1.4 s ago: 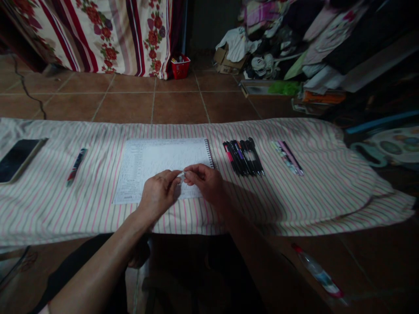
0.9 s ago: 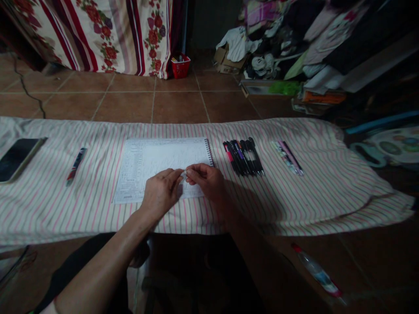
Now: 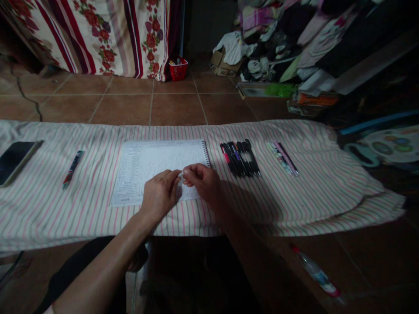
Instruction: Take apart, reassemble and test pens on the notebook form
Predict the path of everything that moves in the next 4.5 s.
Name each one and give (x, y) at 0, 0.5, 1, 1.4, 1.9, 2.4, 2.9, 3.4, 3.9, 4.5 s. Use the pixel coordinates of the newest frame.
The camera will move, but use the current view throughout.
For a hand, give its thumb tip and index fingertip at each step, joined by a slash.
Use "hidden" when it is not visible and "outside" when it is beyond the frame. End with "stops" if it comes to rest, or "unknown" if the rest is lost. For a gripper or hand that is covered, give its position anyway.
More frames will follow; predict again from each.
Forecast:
white pen: (181, 174) (161, 174) (176, 170) (210, 147) (203, 130) (203, 132) (201, 133) (201, 133) (212, 128) (295, 148)
left hand: (179, 178)/(182, 174) (156, 159)/(160, 158) (162, 161)/(169, 166) (178, 175)/(183, 168) (183, 174)/(185, 166) stops
right hand: (183, 169)/(183, 171) (169, 185)/(158, 171) (168, 170)/(169, 166) (203, 139)/(200, 141) (192, 133)/(191, 141) (194, 136)/(191, 140) (192, 137)/(190, 141) (192, 137)/(190, 141) (201, 131)/(197, 138) (287, 155)/(291, 150)

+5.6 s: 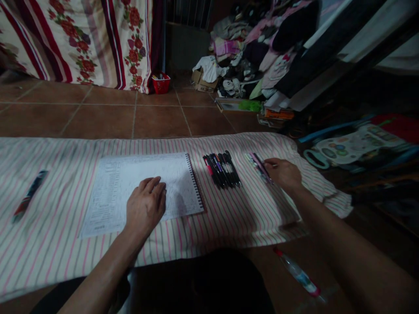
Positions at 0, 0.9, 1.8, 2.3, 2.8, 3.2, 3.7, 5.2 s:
blue and red pen: (29, 194) (21, 194) (125, 176) (141, 176) (145, 183) (144, 183) (144, 184) (164, 192)
clear pen tip section: hidden hidden (150, 189) (164, 177) (170, 177) (169, 176) (170, 174) (175, 181)
left hand: (164, 191)/(165, 186) (41, 194)/(39, 192) (136, 181)/(135, 175) (156, 177)/(152, 175) (156, 181)/(154, 177) (156, 181)/(155, 177) (158, 181)/(155, 176) (170, 191)/(172, 190)
right hand: (266, 164)/(264, 163) (164, 179)/(160, 177) (156, 186)/(150, 186) (167, 178)/(165, 177) (170, 176)/(168, 172) (170, 175)/(169, 173) (173, 172)/(171, 170) (177, 175)/(173, 174)

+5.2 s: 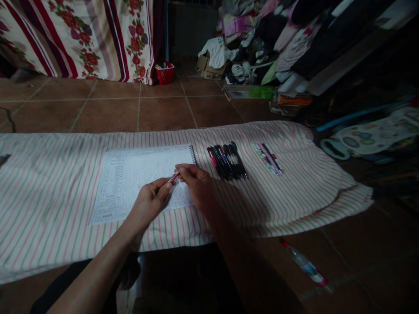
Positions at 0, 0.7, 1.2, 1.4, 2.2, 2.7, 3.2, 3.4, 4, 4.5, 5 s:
right hand: (179, 167)/(176, 166) (179, 168)/(177, 170) (176, 169)/(175, 168) (175, 170)/(177, 173) (178, 169)/(178, 172) (179, 169)/(177, 169) (181, 173)/(178, 171) (180, 170)/(178, 170) (182, 171)/(179, 169) (182, 171)/(181, 176) (181, 169)/(181, 172)

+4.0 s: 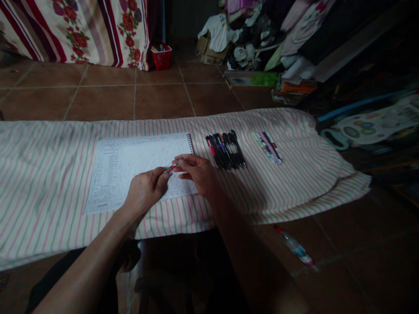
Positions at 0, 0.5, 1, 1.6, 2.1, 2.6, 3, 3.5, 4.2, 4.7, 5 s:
blue and red pen: (164, 173) (164, 173) (164, 172) (163, 172) (162, 172) (157, 170) (156, 170) (152, 173) (147, 176) (142, 175) (141, 176)
left hand: (168, 173)/(168, 172) (168, 174)/(168, 173) (167, 173)/(167, 172) (166, 174)/(167, 172) (165, 174)/(165, 171) (163, 172)/(162, 166) (160, 173)/(162, 165) (165, 171)/(164, 166) (163, 171)/(164, 169) (161, 170)/(162, 167) (161, 170)/(161, 168)

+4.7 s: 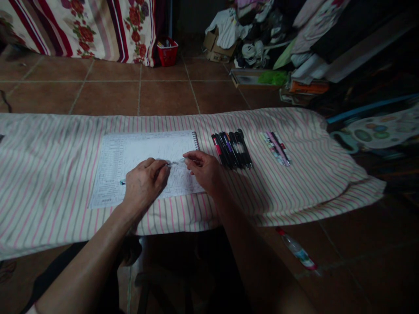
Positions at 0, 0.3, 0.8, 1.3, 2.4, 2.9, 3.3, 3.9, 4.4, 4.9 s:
blue and red pen: (147, 172) (146, 172) (146, 173) (146, 173) (138, 173) (134, 174) (140, 174) (142, 172) (138, 171) (131, 165)
clear pen tip section: (183, 161) (184, 160) (189, 157) (190, 158) (192, 157) (193, 157) (188, 161) (188, 162) (191, 158) (192, 156)
left hand: (166, 167)/(167, 165) (166, 167)/(166, 165) (166, 167)/(166, 165) (166, 167)/(166, 165) (161, 169)/(160, 164) (152, 170)/(149, 166) (157, 172)/(161, 166) (158, 171)/(160, 167) (157, 172)/(160, 165) (148, 163)/(153, 159)

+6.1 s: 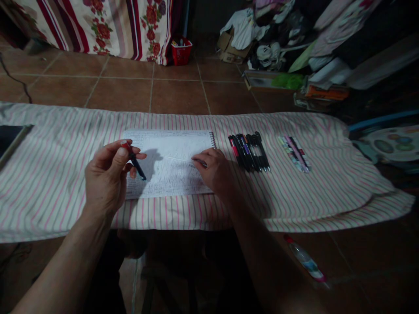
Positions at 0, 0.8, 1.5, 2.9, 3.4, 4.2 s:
blue and red pen: (134, 160) (155, 159) (165, 161) (170, 165) stops
thin pen ink refill: (181, 160) (189, 146) (207, 140) (202, 157) (195, 158) (189, 153)
left hand: (132, 147)/(132, 144) (155, 152)/(154, 146) (176, 163)/(177, 157) (182, 163)/(186, 157) (185, 166)/(190, 159) (183, 163)/(185, 156)
right hand: (194, 162)/(191, 159) (199, 154)/(197, 152) (222, 141)/(219, 138) (214, 153)/(209, 150) (200, 158)/(195, 153) (197, 158)/(196, 148)

